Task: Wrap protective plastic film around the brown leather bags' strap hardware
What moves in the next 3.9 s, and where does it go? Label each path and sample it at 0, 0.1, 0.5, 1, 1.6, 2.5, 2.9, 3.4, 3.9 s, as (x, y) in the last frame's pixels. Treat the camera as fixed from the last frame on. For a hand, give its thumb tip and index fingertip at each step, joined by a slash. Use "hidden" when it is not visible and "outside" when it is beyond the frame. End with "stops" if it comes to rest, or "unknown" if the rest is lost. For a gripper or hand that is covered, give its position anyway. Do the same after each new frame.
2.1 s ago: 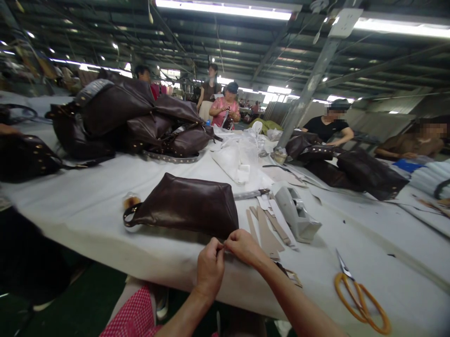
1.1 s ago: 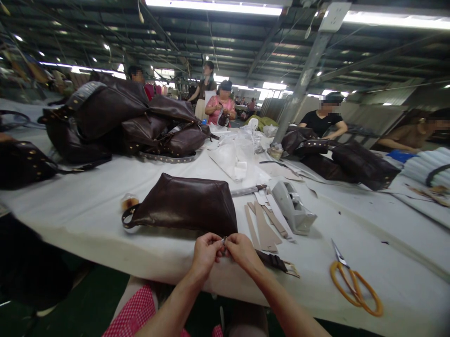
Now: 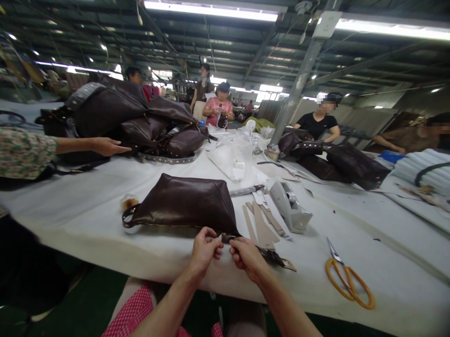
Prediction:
narrow plastic zipper-pull sleeve: (220, 242) (221, 242) (222, 243) (221, 242) (217, 254) (216, 254) (218, 254) (216, 250) (221, 259)
left hand: (223, 238)/(214, 237) (223, 238)/(214, 236) (226, 239)/(214, 239) (225, 239)/(214, 239) (226, 249)/(219, 245) (216, 265)/(207, 268) (217, 265)/(211, 273) (220, 270)/(214, 277) (180, 282)/(185, 280)

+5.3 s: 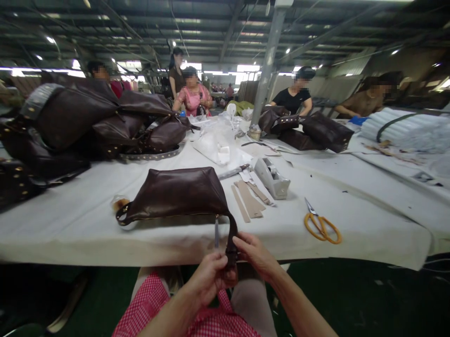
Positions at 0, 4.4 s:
left hand: (231, 257)/(229, 259) (232, 168)/(230, 167)

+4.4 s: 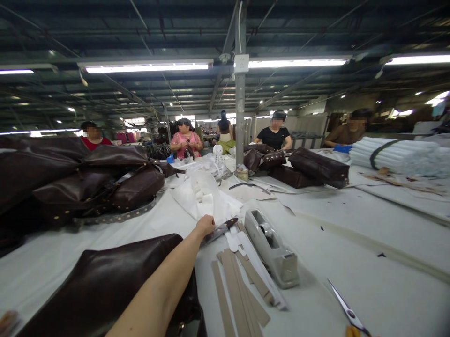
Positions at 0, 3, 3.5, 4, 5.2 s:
brown leather bag with buckle strap: hidden hidden (100, 317) (89, 329) outside
left hand: (217, 225)/(215, 222) outside outside outside outside

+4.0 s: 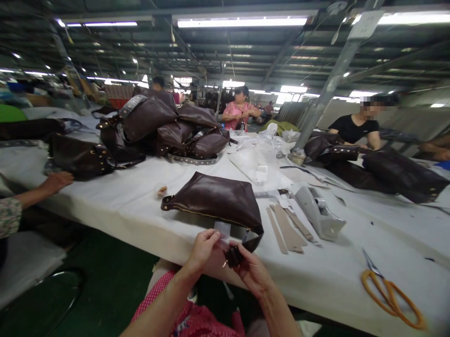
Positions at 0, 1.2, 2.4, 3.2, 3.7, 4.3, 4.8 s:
wide clear plastic film sleeve: (222, 235) (217, 292) (214, 309) stops
left hand: (222, 233)/(223, 239) (227, 290)/(216, 288) (217, 312)/(210, 310) (218, 305)/(215, 308) (218, 302)/(219, 305) (221, 301)/(223, 308) (222, 298)/(222, 309)
right hand: (238, 244)/(231, 243) (241, 270)/(235, 270) (242, 274)/(237, 274) (244, 273)/(238, 271) (244, 280)/(239, 282) (242, 277)/(238, 278) (240, 276)/(237, 279)

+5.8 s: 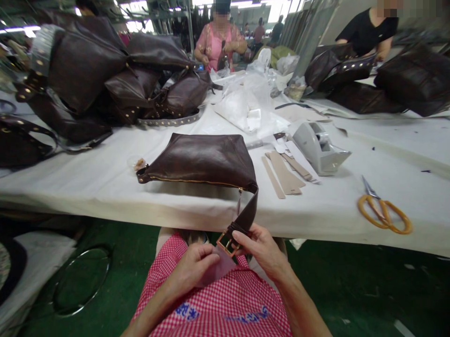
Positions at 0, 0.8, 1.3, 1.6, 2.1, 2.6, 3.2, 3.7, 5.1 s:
left hand: (219, 257)/(215, 268) (221, 258)/(217, 270) (223, 259)/(222, 270) (224, 262)/(227, 271) (223, 261)/(227, 271) (223, 261)/(231, 265) (221, 260)/(228, 267) (222, 263)/(228, 268) (231, 250)/(234, 256)
right hand: (233, 233)/(231, 233) (238, 234)/(237, 237) (238, 233)/(237, 236) (237, 234)/(237, 236) (237, 234)/(236, 236) (232, 240)/(233, 234) (228, 240)/(233, 234) (229, 241)/(234, 234) (232, 241)/(233, 232)

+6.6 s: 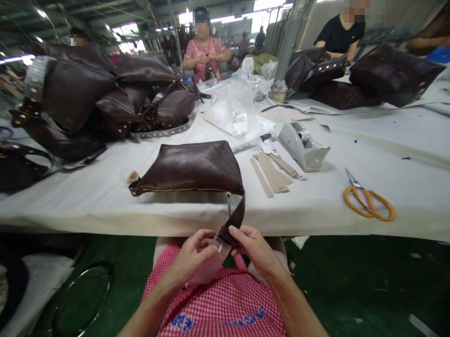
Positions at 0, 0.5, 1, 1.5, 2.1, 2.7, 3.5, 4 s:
wide clear plastic film sleeve: (211, 262) (214, 258) (217, 255) stops
left hand: (218, 249)/(219, 238) (226, 258)/(224, 257) (226, 256)/(226, 254) (227, 249)/(223, 233) (224, 246)/(223, 252) (228, 243)/(223, 247) (225, 240)/(223, 238) (228, 241)/(224, 240)
right hand: (229, 227)/(224, 239) (227, 227)/(224, 235) (228, 227)/(225, 230) stops

